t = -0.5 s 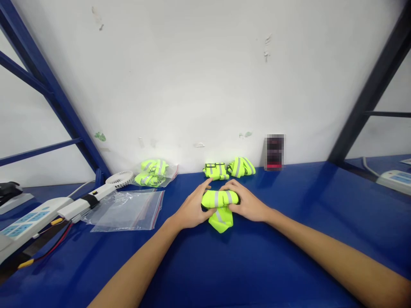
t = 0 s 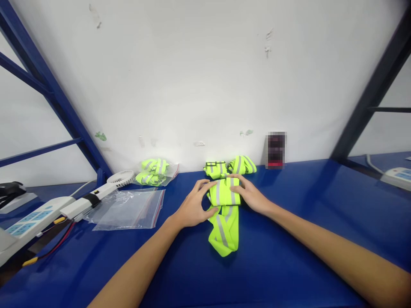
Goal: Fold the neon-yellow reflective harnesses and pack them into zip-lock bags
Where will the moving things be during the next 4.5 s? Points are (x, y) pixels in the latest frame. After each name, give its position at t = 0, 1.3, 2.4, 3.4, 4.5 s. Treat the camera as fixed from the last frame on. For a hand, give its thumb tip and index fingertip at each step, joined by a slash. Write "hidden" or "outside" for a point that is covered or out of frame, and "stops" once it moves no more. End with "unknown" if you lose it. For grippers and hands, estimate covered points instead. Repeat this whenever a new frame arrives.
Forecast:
neon-yellow reflective harness: (224, 208) (217, 238) (225, 245) stops
left hand: (216, 208)/(218, 183) (202, 184)/(212, 181) (206, 186)/(214, 187) (213, 190)/(214, 186) (223, 200)/(218, 192)
right hand: (230, 187)/(226, 177) (224, 197)/(221, 186) (229, 199)/(218, 188) (224, 192)/(218, 186) (222, 196)/(218, 189)

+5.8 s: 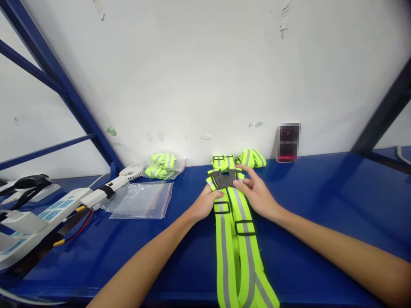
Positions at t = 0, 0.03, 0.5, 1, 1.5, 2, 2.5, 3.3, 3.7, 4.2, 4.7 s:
left hand: (224, 193)/(226, 180) (224, 194)/(226, 180) (230, 190)/(230, 180) (229, 186)/(224, 177) (214, 176)/(225, 179) (220, 178)/(218, 174) (213, 177)/(219, 171) (227, 192)/(218, 170) (229, 191)/(228, 179) (221, 180)/(225, 177) (224, 183)/(230, 180)

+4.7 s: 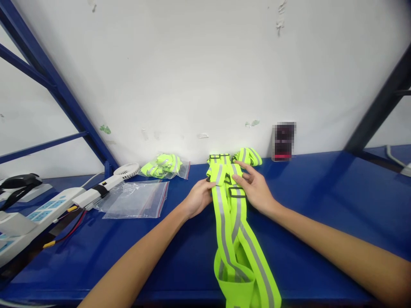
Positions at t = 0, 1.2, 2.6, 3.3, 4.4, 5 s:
neon-yellow reflective harness: (236, 233) (241, 234) (235, 230) (234, 231) (229, 225) (224, 222)
left hand: (219, 182)/(226, 179) (220, 181)/(219, 178) (226, 193)/(217, 174) (226, 192)/(216, 169) (225, 187)/(223, 176) (224, 188)/(221, 177)
right hand: (233, 176)/(234, 162) (231, 186)/(232, 179) (229, 187)/(225, 172) (230, 183)/(225, 176) (235, 186)/(231, 162) (228, 184)/(225, 170)

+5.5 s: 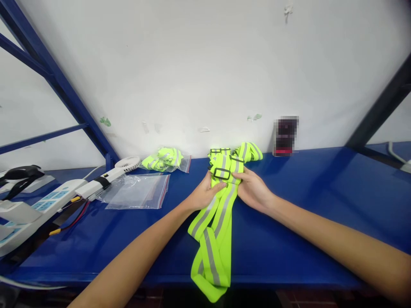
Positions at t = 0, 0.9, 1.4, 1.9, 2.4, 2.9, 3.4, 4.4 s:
neon-yellow reflective harness: (219, 210) (222, 207) (222, 210) (230, 204) (223, 189) (224, 188) (223, 189) (230, 177)
left hand: (226, 183)/(223, 165) (231, 185)/(230, 179) (229, 186)/(225, 169) (222, 179)/(226, 171) (219, 177)/(212, 167) (223, 179)/(216, 168) (220, 177)/(216, 165) (232, 190)/(231, 191)
right hand: (231, 173)/(230, 164) (229, 178)/(235, 168) (235, 191)/(229, 180) (231, 190)/(234, 180) (225, 176)/(222, 165) (226, 182)/(224, 171) (224, 179)/(222, 168) (231, 174)/(237, 162)

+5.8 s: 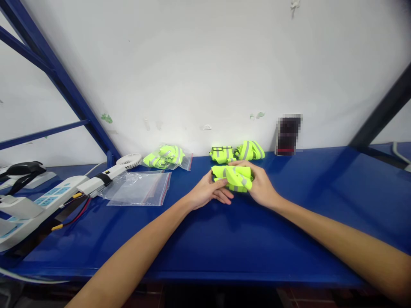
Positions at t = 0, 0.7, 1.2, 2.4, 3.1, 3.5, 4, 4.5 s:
neon-yellow reflective harness: (232, 178) (228, 180) (228, 178) (227, 182) (229, 184) (224, 184) (219, 187) (225, 174)
clear zip-lock bag: (139, 188) (139, 188) (139, 188) (139, 188) (139, 188) (138, 190) (158, 189) (189, 181)
left hand: (229, 180)/(227, 172) (231, 184)/(220, 174) (231, 184)/(216, 176) (230, 188)/(220, 179) (231, 192)/(222, 181) (191, 190)/(192, 167) (173, 208)/(182, 175) (213, 194)/(214, 165)
right hand: (232, 178)/(232, 171) (228, 176)/(226, 173) (233, 170)/(229, 170) (231, 184)/(222, 169) (227, 192)/(222, 177) (225, 192)/(221, 175) (219, 195)/(217, 179) (235, 181)/(221, 175)

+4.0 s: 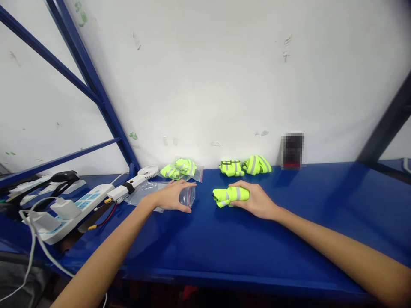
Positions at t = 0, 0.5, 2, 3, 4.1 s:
neon-yellow reflective harness: (231, 196) (236, 185) (239, 187) (232, 198) (225, 196)
clear zip-lock bag: (175, 198) (203, 191) (202, 194) (205, 197) (209, 195)
left hand: (191, 214)/(197, 185) (226, 202)/(226, 177) (223, 208)/(220, 175) (231, 210)/(229, 186) (227, 204)/(228, 188)
right hand: (231, 203)/(229, 189) (245, 192)/(233, 186) (238, 192)/(241, 179) (236, 203)/(228, 192) (236, 203)/(232, 196)

